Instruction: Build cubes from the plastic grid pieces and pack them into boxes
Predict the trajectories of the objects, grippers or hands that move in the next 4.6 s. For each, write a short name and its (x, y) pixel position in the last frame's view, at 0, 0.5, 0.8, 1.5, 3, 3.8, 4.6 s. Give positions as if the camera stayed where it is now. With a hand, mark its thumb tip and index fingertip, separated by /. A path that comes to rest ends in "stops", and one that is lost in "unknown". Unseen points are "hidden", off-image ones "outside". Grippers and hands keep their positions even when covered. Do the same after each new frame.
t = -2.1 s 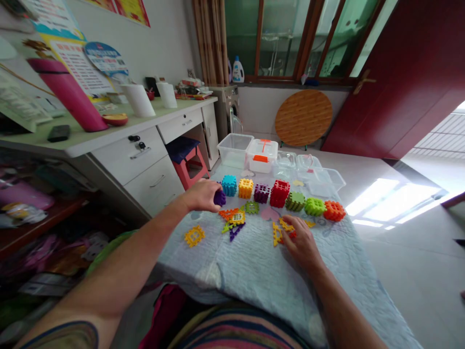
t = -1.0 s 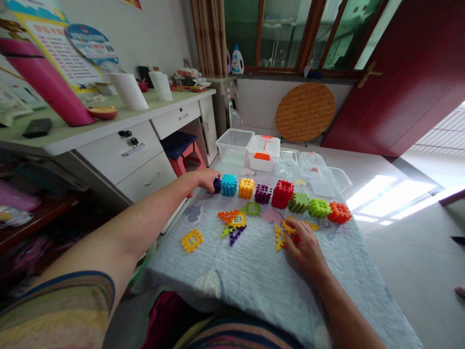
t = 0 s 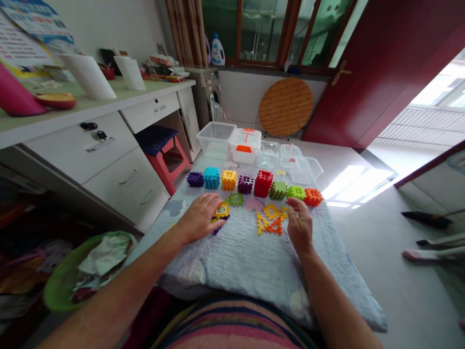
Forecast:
yellow square piece with white grid: (222, 210) (227, 211) (230, 205) (245, 228) (245, 227) (247, 227) (250, 225)
yellow square grid piece: (272, 212) (270, 213) (265, 213) (265, 220) (254, 226) hidden hidden
left hand: (222, 218)/(223, 203) (221, 216)/(226, 215) (228, 210)/(230, 208) (226, 219)/(224, 209) (254, 245)/(245, 221) (253, 236)/(244, 224) (251, 232)/(246, 221)
right hand: (289, 209)/(286, 201) (268, 218)/(270, 208) (269, 218)/(266, 209) (273, 214)/(271, 209) (257, 231)/(249, 215) (267, 222)/(261, 209) (301, 206)/(303, 196)

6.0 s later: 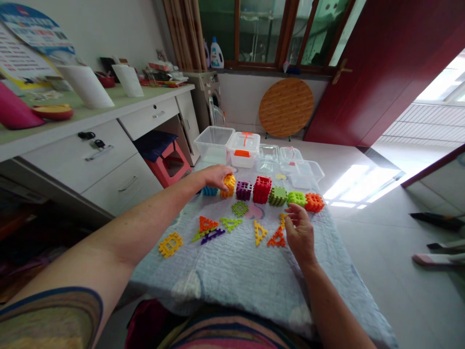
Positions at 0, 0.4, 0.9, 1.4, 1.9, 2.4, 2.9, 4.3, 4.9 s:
green round grid piece: (240, 208) (240, 208) (240, 208) (240, 208) (242, 210) (247, 206) (256, 222) (279, 190) (278, 192)
orange triangle grid piece: (207, 224) (207, 224) (207, 224) (207, 224) (207, 224) (207, 224) (207, 224) (219, 224) (225, 228)
left hand: (226, 191)/(230, 181) (228, 191)/(230, 181) (230, 192)/(231, 181) (230, 191)/(234, 174) (242, 221)/(240, 211) (242, 209)/(242, 210) (242, 215)/(245, 210) (227, 224)/(224, 219) (232, 231)/(230, 222)
right hand: (287, 216)/(288, 206) (286, 216)/(287, 206) (285, 216)/(286, 207) (285, 216)/(286, 207) (281, 222)/(276, 214) (279, 222)/(274, 214) (270, 228)/(265, 213) (282, 197)/(282, 179) (281, 199)/(282, 179)

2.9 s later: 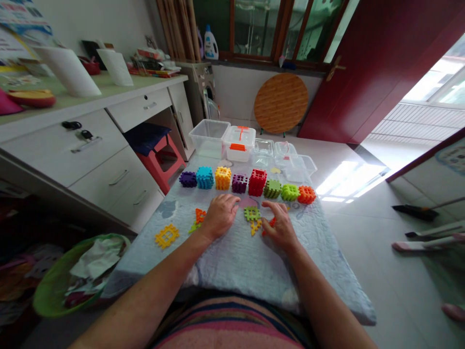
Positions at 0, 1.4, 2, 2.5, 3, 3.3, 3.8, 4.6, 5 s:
yellow square grid piece: (166, 236) (166, 236) (166, 236) (166, 236) (173, 235) (177, 230) (194, 210) (196, 212) (217, 173)
green round grid piece: (251, 213) (274, 183) stops
orange triangle grid piece: (200, 215) (215, 215) (221, 219) (233, 228) (234, 224) (241, 215) (249, 211) stops
lime triangle grid piece: (227, 214) (227, 214) (231, 214) (238, 216) (240, 219) (242, 222) stops
purple triangle grid piece: hidden hidden hidden (219, 224) (211, 230) stops
left hand: (238, 206)/(241, 202) (223, 216)/(220, 211) (228, 222)/(226, 214) (228, 231)/(233, 211) (176, 244)/(187, 221) (179, 235)/(191, 214) (198, 216)/(206, 202) (193, 220)/(204, 205) (211, 181)/(224, 163)
right hand: (264, 218)/(260, 204) (277, 189)/(277, 172) (275, 191)/(277, 172) (251, 226)/(245, 210) (244, 225)/(241, 224) (252, 219)/(248, 217) (256, 214)/(253, 218) (263, 214)/(261, 209) (264, 215)/(261, 210)

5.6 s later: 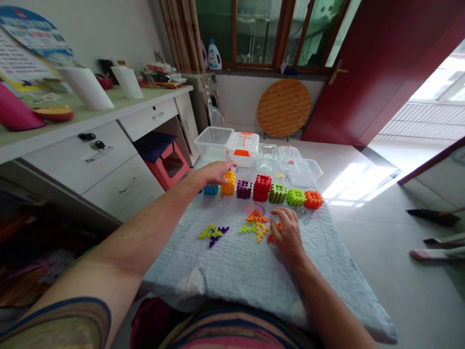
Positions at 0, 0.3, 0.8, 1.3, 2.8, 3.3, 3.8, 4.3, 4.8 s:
orange triangle grid piece: (256, 216) (256, 216) (259, 215) (259, 212) (260, 228) (262, 228) (303, 210) (315, 193) (313, 194)
orange triangle grid piece: (275, 233) (275, 233) (275, 233) (275, 235) (268, 232) (269, 230) (308, 212) (316, 197) (314, 197)
left hand: (225, 180)/(236, 166) (237, 189)/(247, 178) (250, 218)/(252, 216) (251, 216)/(254, 216) (255, 232)/(257, 229) (254, 230)/(257, 228) (251, 224)/(257, 219) stops
right hand: (274, 220)/(270, 215) (283, 218)/(279, 210) (285, 220)/(281, 218) (282, 238)/(273, 233) (272, 237)/(275, 234) (273, 235)/(277, 238) (311, 219)/(315, 221) (321, 200)/(323, 203) (316, 200)/(316, 202)

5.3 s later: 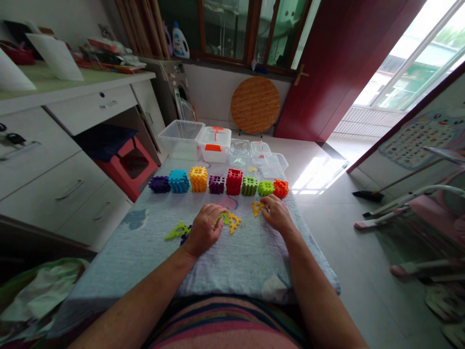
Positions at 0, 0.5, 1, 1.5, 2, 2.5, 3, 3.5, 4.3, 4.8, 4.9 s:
yellow triangle grid piece: (234, 223) (234, 223) (232, 221) (234, 219) (232, 221) (233, 221) (235, 221) (235, 222) (199, 169) stops
yellow triangle grid piece: (257, 207) (249, 207) (246, 217) (244, 216) (236, 219) (236, 217) (236, 218) (237, 219) (199, 166) stops
left hand: (221, 218)/(228, 212) (229, 226)/(228, 228) (233, 233)/(231, 220) (233, 230)/(232, 223) (234, 228)/(230, 224) (235, 227)/(232, 226) (232, 227)/(231, 226) (232, 228)/(233, 226) (195, 174)/(191, 174) (189, 181)/(183, 178) (186, 193)/(183, 188)
right hand: (265, 209)/(259, 205) (257, 210)/(253, 213) (248, 223)/(249, 213) (253, 221)/(246, 214) (245, 224)/(236, 218) (246, 224)/(243, 221) (253, 220)/(246, 213) stops

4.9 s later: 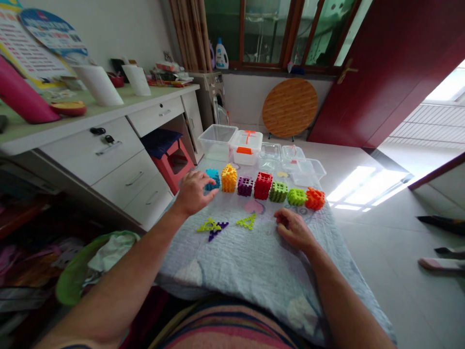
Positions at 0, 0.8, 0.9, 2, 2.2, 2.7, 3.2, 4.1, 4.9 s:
lime triangle grid piece: (247, 222) (245, 225) (246, 225) (262, 218) (264, 216) (265, 221) (263, 221) (263, 224) (279, 209)
lime triangle grid piece: (209, 226) (213, 221) (221, 220) (247, 225) (254, 225) (259, 226) (259, 225) (260, 225) (277, 210)
left hand: (217, 191)/(215, 186) (212, 222)/(214, 221) (219, 220)/(221, 220) (240, 228)/(251, 218) (247, 230)/(256, 213) (262, 237)/(258, 207) (262, 236)/(257, 216) (255, 230)/(253, 228) (253, 225)/(254, 220)
right hand: (282, 227)/(275, 221) (252, 230)/(248, 227) (254, 228)/(251, 227) (269, 224)/(265, 212) (270, 223)/(267, 210) (275, 222)/(268, 210) (271, 222)/(264, 214) (272, 228)/(270, 227) (287, 217)/(287, 217)

